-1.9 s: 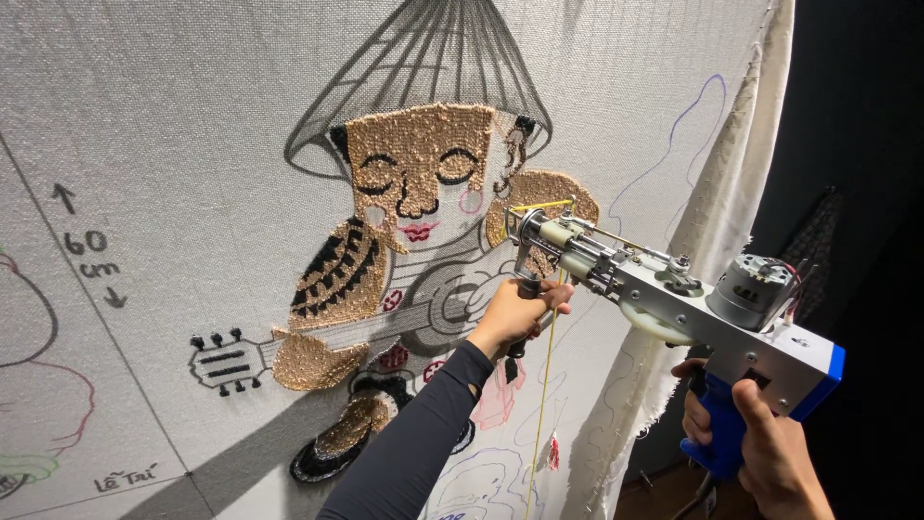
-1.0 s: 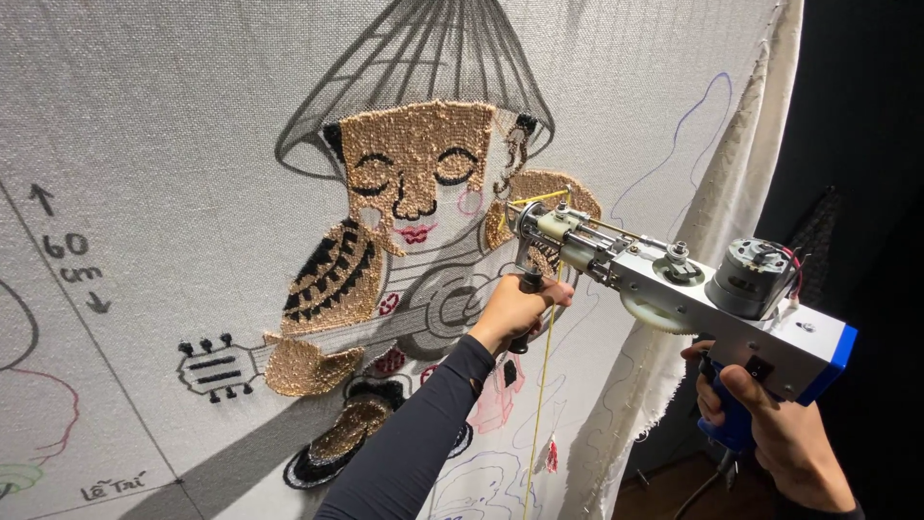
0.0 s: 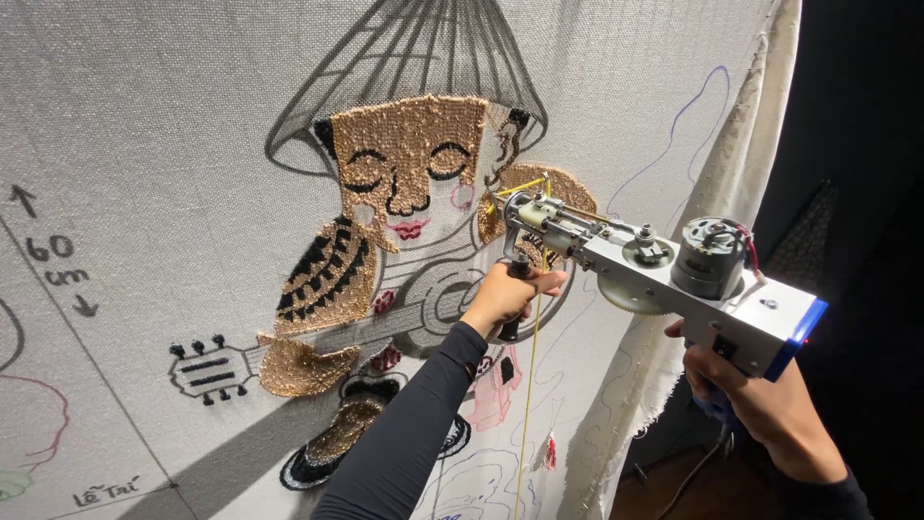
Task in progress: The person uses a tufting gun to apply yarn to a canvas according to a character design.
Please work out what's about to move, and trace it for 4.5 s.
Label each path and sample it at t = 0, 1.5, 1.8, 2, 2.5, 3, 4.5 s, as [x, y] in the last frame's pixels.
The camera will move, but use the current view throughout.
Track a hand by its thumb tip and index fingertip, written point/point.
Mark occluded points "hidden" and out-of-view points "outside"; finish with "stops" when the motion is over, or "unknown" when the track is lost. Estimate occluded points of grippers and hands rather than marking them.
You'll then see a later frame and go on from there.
silver and blue tufting gun: [664, 282] [635, 286] [634, 287] [636, 288] [634, 288] [631, 287] [659, 288]
left hand: [562, 276]/[552, 286] [548, 270]/[544, 276] [548, 269]/[543, 278] [551, 270]/[543, 278] [550, 269]/[543, 275] [549, 268]/[541, 275] [558, 263]/[552, 264]
right hand: [689, 342]/[678, 336] [663, 379]/[661, 340] [678, 368]/[664, 330] [679, 372]/[663, 334] [675, 374]/[660, 336] [668, 368]/[654, 336] [658, 367]/[670, 347]

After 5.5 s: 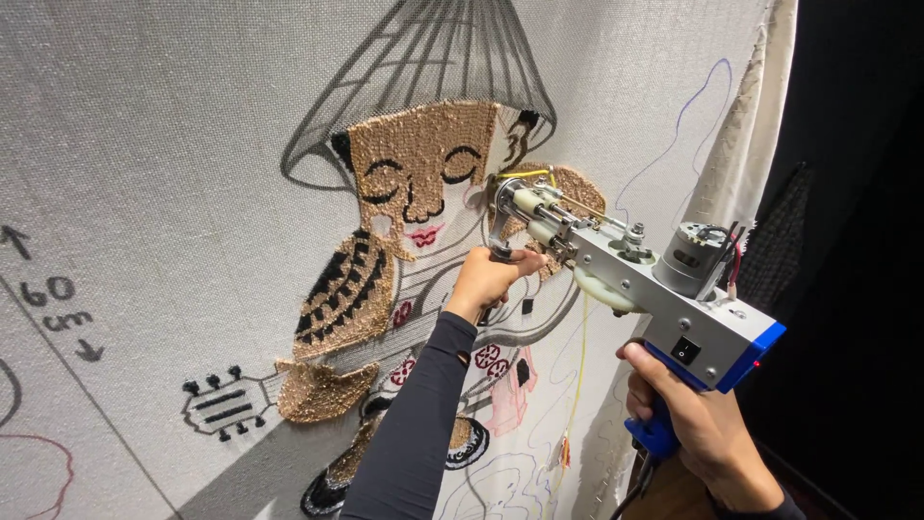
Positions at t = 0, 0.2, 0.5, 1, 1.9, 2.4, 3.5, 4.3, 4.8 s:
silver and blue tufting gun: [653, 292] [665, 299] [704, 319] [720, 330] [702, 339] [692, 327] [677, 294] [674, 287] [649, 273]
left hand: [543, 261]/[538, 265] [543, 269]/[547, 260] [571, 287]/[581, 290] [570, 286]/[563, 284] [493, 219]/[487, 226] [553, 292]/[539, 271] [539, 294]/[548, 296] [532, 288]/[540, 292] [514, 272]/[506, 283]
right hand: [635, 353]/[633, 369] [647, 359]/[639, 367] [703, 388]/[682, 374] [720, 398]/[697, 379] [711, 406]/[692, 390] [701, 397]/[673, 387] [690, 360]/[642, 363] [692, 348]/[637, 351] [650, 324]/[599, 325]

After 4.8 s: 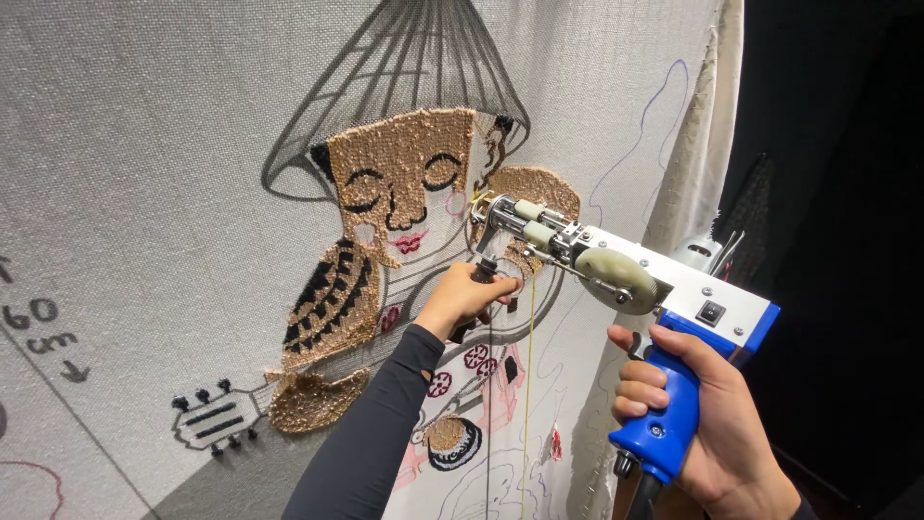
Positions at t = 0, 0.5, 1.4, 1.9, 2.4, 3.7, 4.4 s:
silver and blue tufting gun: [653, 277] [630, 273] [628, 275] [626, 279] [625, 275] [623, 280] [603, 280]
left hand: [514, 284]/[507, 294] [483, 266]/[453, 257] [480, 265]/[456, 261] [480, 262]/[458, 263] [480, 259]/[460, 260] [486, 254]/[475, 266] [489, 249]/[476, 266]
right hand: [661, 332]/[609, 335] [626, 323]/[587, 321] [619, 330]/[594, 335] [619, 335]/[597, 341] [616, 339]/[593, 345] [606, 356]/[594, 354] [615, 372]/[610, 346]

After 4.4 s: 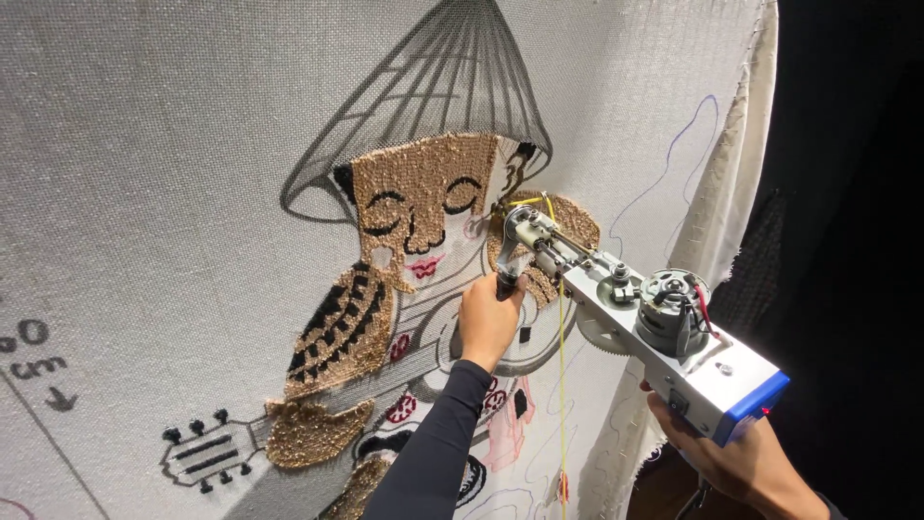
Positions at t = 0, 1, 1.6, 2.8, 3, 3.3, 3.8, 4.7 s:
silver and blue tufting gun: [647, 318] [646, 313] [644, 310] [644, 313] [644, 313] [643, 316] [732, 320] [584, 365]
left hand: [527, 278]/[511, 293] [527, 276]/[515, 294] [527, 279]/[516, 294] [529, 280]/[519, 299] [531, 279]/[523, 296] [530, 280]/[523, 299] [591, 312]/[597, 317] [470, 391]/[479, 391]
right hand: [658, 416]/[652, 387] [671, 405]/[669, 379] [672, 398]/[671, 371] [677, 404]/[677, 377] [682, 403]/[679, 370] [691, 400]/[683, 376] [768, 415]/[784, 404] [698, 403]/[628, 380]

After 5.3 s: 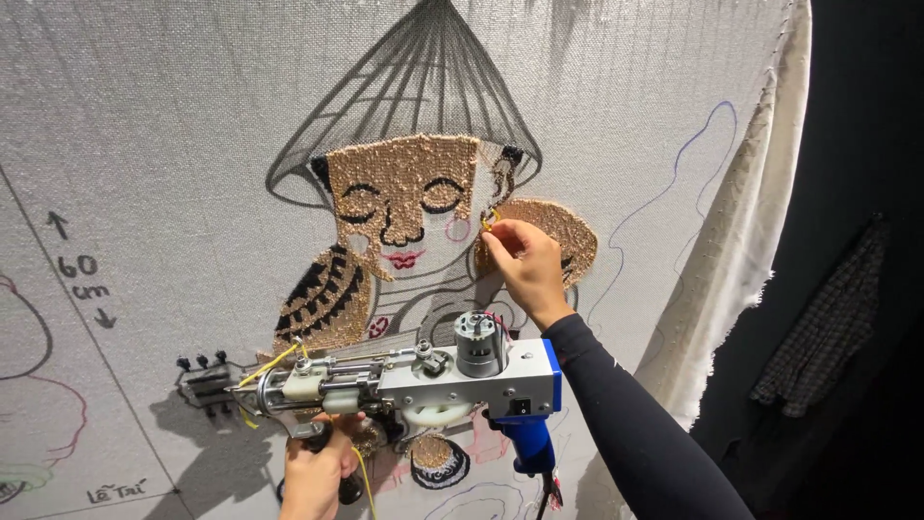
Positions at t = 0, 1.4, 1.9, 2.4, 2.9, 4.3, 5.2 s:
silver and blue tufting gun: [430, 387] [426, 394] [424, 395] [425, 404] [426, 404] [446, 403] [441, 393]
left hand: [351, 417]/[352, 416] [352, 428]/[353, 423] [350, 430]/[354, 426] [347, 435]/[353, 433] [348, 437]/[352, 435] [363, 435]/[368, 434] [364, 435]/[366, 435]
right hand: [488, 237]/[491, 230] [480, 240]/[496, 196] [478, 243]/[483, 207] [487, 208]/[494, 205] [492, 205]/[502, 206] [510, 217]/[516, 217] [501, 248]/[506, 234]

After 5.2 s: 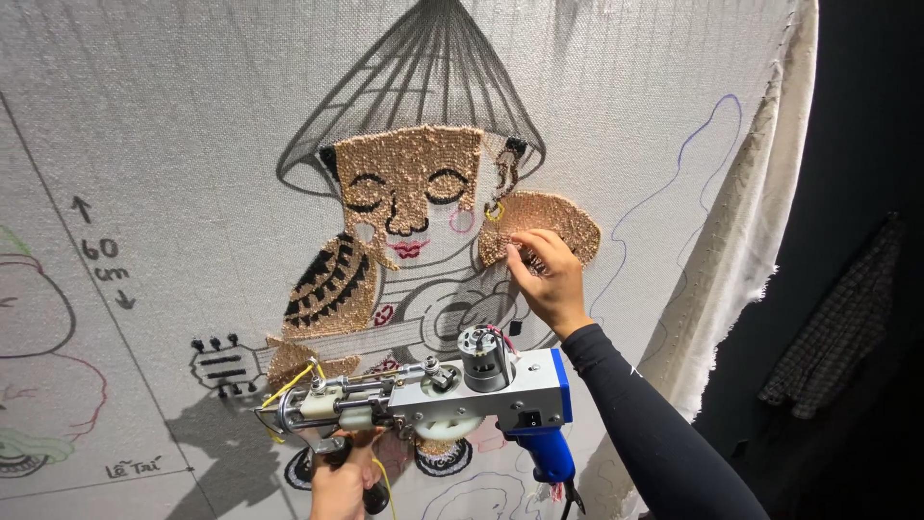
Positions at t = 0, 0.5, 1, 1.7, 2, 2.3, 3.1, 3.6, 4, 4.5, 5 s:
silver and blue tufting gun: [448, 394] [488, 375] [665, 371] [733, 342] [731, 337] [727, 336] [733, 332] [730, 324] [730, 320] [731, 313] [720, 308]
left hand: [370, 434]/[372, 434] [405, 411]/[409, 403] [545, 359]/[547, 355] [597, 322]/[599, 323] [595, 324]/[596, 326] [591, 320]/[595, 326] [587, 317]/[596, 324] [598, 311]/[595, 320] stops
right hand: [510, 251]/[516, 237] [633, 419]/[550, 409] [717, 445]/[689, 431] [769, 414]/[739, 407] [767, 406]/[734, 401] [765, 411]/[729, 405] [765, 407]/[726, 405] [764, 402]/[725, 400] [762, 399]/[727, 398] [761, 389]/[733, 390] [747, 372]/[720, 378]

